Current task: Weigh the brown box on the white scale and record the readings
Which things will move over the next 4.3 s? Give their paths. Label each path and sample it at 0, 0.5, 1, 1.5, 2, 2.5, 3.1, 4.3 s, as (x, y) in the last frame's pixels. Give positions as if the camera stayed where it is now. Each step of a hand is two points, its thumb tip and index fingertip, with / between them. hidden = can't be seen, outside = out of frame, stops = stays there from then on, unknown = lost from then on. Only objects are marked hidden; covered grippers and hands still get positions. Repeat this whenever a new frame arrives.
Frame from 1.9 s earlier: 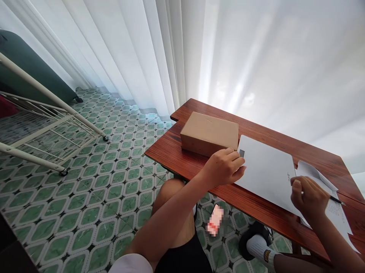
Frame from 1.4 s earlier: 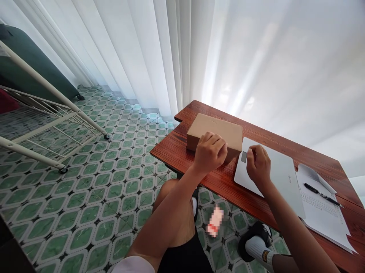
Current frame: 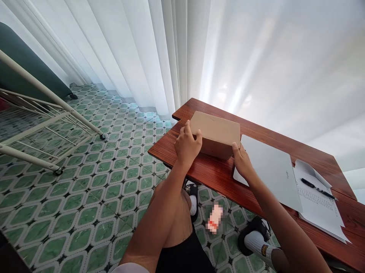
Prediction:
brown cardboard box: (215, 133) (216, 132) (233, 128) (264, 133) (295, 147) (304, 159) (304, 164) (307, 164)
left hand: (198, 131)/(189, 121) (199, 130)/(190, 118) (210, 129)/(202, 116) (232, 136)/(231, 124) (254, 150)/(261, 139) (262, 160)/(268, 150) (262, 165)/(267, 156) (261, 175)/(279, 179)
right hand: (235, 142)/(230, 137) (237, 142)/(232, 137) (256, 144)/(250, 135) (289, 155)/(278, 144) (323, 172)/(304, 161) (333, 183)/(312, 172) (333, 187)/(310, 178) (359, 207)/(340, 195)

